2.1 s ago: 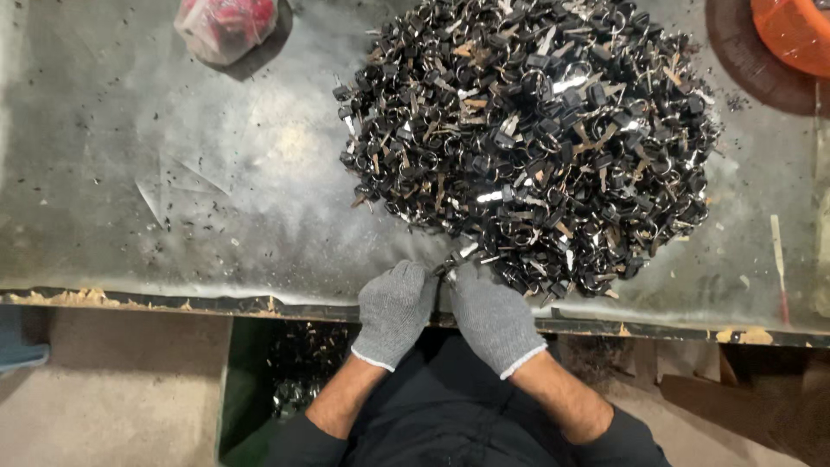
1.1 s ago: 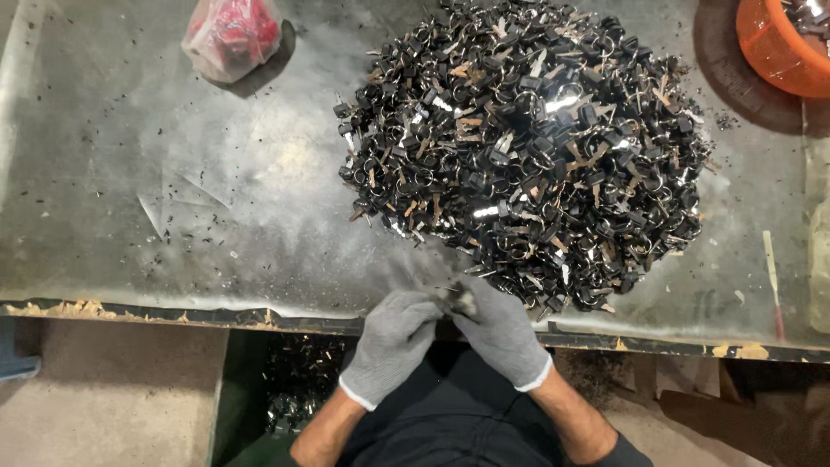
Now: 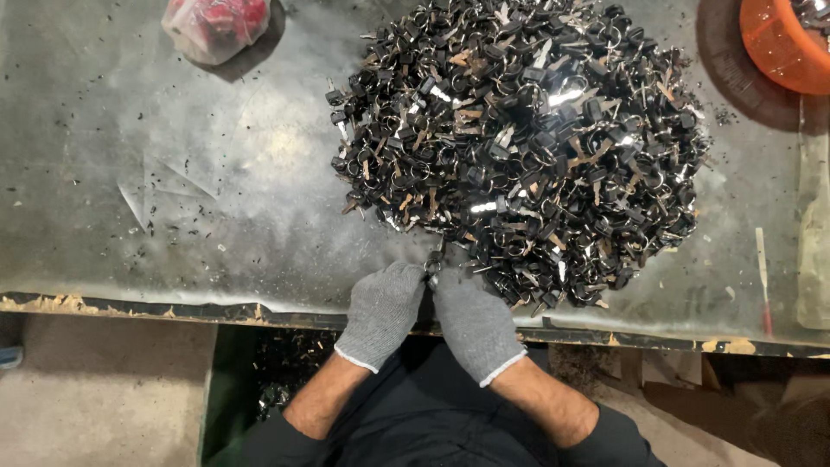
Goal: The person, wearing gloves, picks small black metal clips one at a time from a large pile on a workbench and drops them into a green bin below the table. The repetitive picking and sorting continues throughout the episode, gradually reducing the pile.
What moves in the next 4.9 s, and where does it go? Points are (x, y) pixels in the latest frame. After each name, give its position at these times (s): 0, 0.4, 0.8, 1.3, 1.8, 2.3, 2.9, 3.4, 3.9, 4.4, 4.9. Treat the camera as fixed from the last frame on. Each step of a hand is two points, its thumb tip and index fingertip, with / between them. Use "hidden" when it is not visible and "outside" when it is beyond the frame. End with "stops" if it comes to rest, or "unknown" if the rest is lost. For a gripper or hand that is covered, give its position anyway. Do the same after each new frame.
black-headed keys on a ring: hidden hidden hidden hidden hidden hidden (443, 276) (450, 271) (443, 283) (432, 262) (434, 265)
black-headed keys on a ring: hidden hidden hidden hidden hidden hidden hidden hidden (416, 259) (400, 252) (400, 252)
left hand: (417, 285)/(419, 274) (417, 284)/(421, 273) (421, 287)/(422, 273) (412, 290)/(421, 260) (419, 293)/(413, 286) (421, 292)/(413, 296) (427, 270)/(440, 247) (430, 272)/(437, 247) (431, 291)/(431, 277) (418, 282)/(416, 268) (420, 288)/(421, 269)
right hand: (439, 292)/(452, 273) (439, 290)/(452, 259) (437, 297)/(453, 286) (437, 302)/(448, 279) (450, 308)/(455, 288) (448, 295)/(460, 277) (426, 327)/(431, 301) (440, 320)/(450, 289) (450, 312)/(474, 284) (433, 296)/(445, 274) (441, 294)/(450, 273)

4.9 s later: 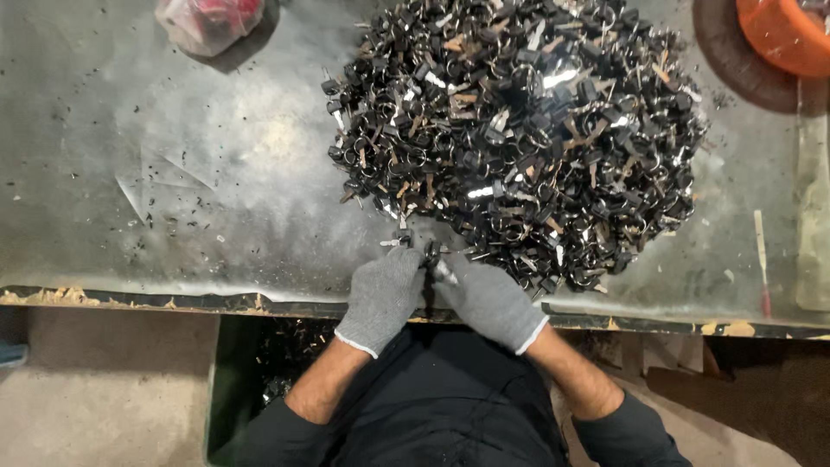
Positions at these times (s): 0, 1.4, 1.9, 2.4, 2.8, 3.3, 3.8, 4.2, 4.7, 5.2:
left hand: (419, 277)/(420, 258) (423, 272)/(424, 253) (422, 279)/(419, 259) (419, 278)/(421, 265) (422, 279)/(425, 259) (415, 281)/(425, 255) (417, 286)/(413, 280) stops
right hand: (440, 282)/(449, 261) (446, 281)/(459, 260) (448, 278)/(460, 260) (442, 284)/(457, 261) (446, 283)/(462, 261) (436, 285)/(450, 263) (453, 289)/(460, 257) (448, 279)/(460, 246) (443, 290)/(452, 245) (450, 283)/(462, 253)

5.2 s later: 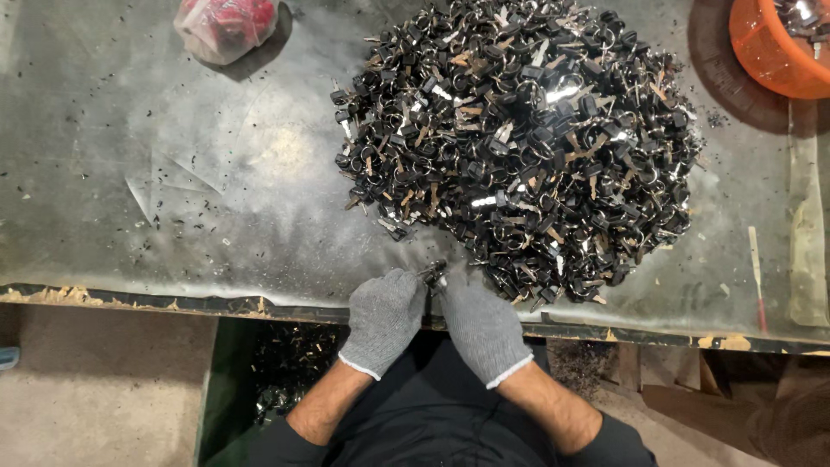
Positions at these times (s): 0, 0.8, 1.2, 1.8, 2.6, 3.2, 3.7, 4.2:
black-headed keys on a ring: (396, 231) (391, 233) (446, 315) (437, 277) (437, 258) (436, 259) (439, 261) (431, 260)
left hand: (420, 287)/(415, 289) (403, 244)/(378, 206) (432, 324)/(437, 304) (421, 294)/(423, 279) (418, 282)/(419, 271) (420, 283)/(419, 274) (418, 283)/(421, 268) (415, 285)/(417, 261)
right hand: (451, 292)/(463, 262) (427, 304)/(442, 279) (436, 340)/(440, 311) (444, 294)/(457, 271) (435, 290)/(446, 284) (440, 289)/(453, 276) (444, 284)/(459, 273) (425, 292)/(433, 277)

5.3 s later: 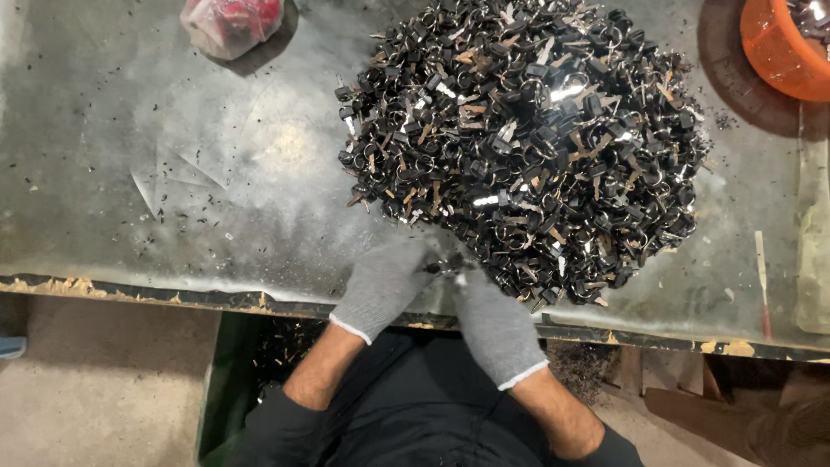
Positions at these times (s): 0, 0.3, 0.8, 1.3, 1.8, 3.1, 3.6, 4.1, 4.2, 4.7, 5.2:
left hand: (430, 281)/(433, 257) (423, 280)/(420, 266) (419, 276)/(421, 264) (419, 272)/(434, 251) (421, 277)/(419, 266) (412, 282)/(425, 252) (417, 287)/(412, 284) (424, 284)/(420, 285) (421, 282)/(415, 283) (432, 240)/(441, 214) (416, 285)/(422, 246)
right hand: (459, 304)/(462, 293) (438, 292)/(452, 277) (443, 280)/(449, 271) (446, 278)/(457, 275) (442, 285)/(458, 263) (433, 285)/(441, 272) (447, 300)/(461, 270) (448, 284)/(462, 275) (444, 288)/(459, 277) (441, 289)/(460, 245) (449, 295)/(459, 281)

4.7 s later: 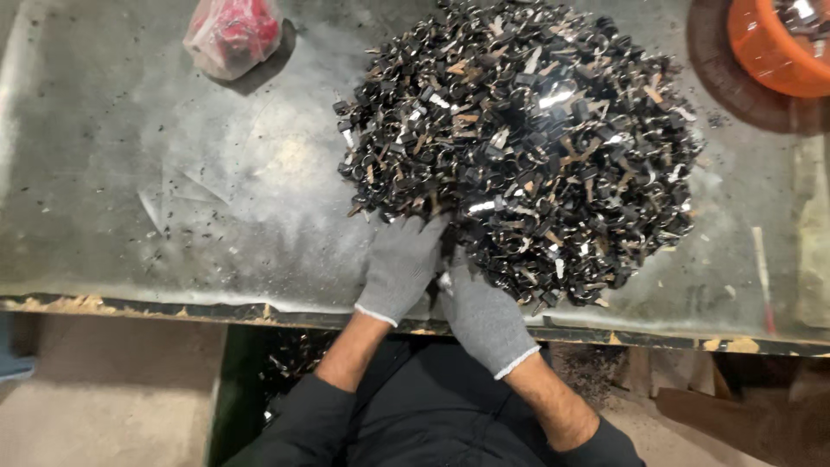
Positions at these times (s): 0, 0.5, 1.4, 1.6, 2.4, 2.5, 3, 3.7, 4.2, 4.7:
black-headed keys on a ring: hidden (429, 263) (425, 273) (426, 267) (429, 262) (426, 263) (432, 274) (441, 280) (438, 279) (431, 277)
left hand: (432, 247)/(441, 221) (419, 291)/(423, 253) (421, 293)/(415, 267) (416, 293)/(417, 279) (417, 292)/(419, 279) (419, 293)/(421, 279) (414, 291)/(414, 258) (419, 297)/(412, 295) (421, 301)/(412, 301) (432, 319)/(415, 315)
right hand: (444, 295)/(461, 251) (451, 301)/(461, 287) (440, 316)/(450, 295) (432, 304)/(448, 290) (442, 300)/(455, 285) (446, 298)/(457, 281) (442, 302)/(454, 286) (446, 312)/(454, 303) (445, 299)/(462, 292) (441, 303)/(454, 271)

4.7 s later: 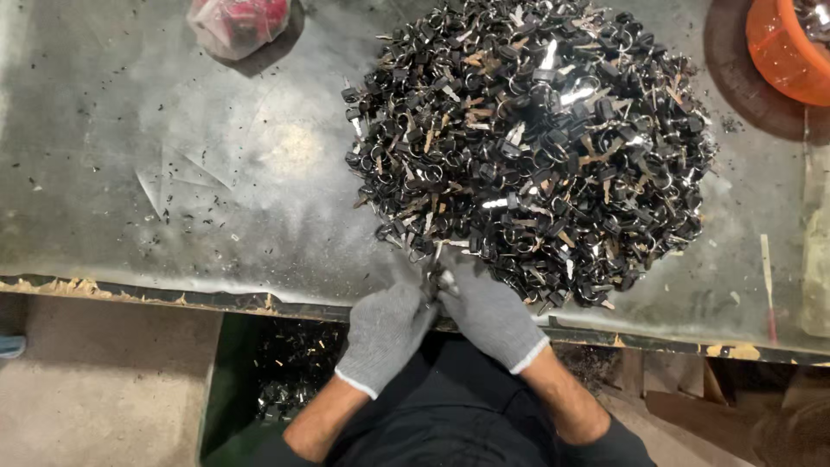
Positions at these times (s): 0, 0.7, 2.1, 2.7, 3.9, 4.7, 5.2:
left hand: (434, 315)/(417, 310) (433, 285)/(417, 249) (424, 282)/(428, 265) (417, 287)/(424, 269) (419, 285)/(424, 263) stops
right hand: (443, 299)/(457, 266) (455, 308)/(473, 282) (455, 291)/(459, 270) (447, 291)/(451, 264) (445, 290)/(459, 275) (444, 288)/(457, 261) (438, 295)/(448, 278)

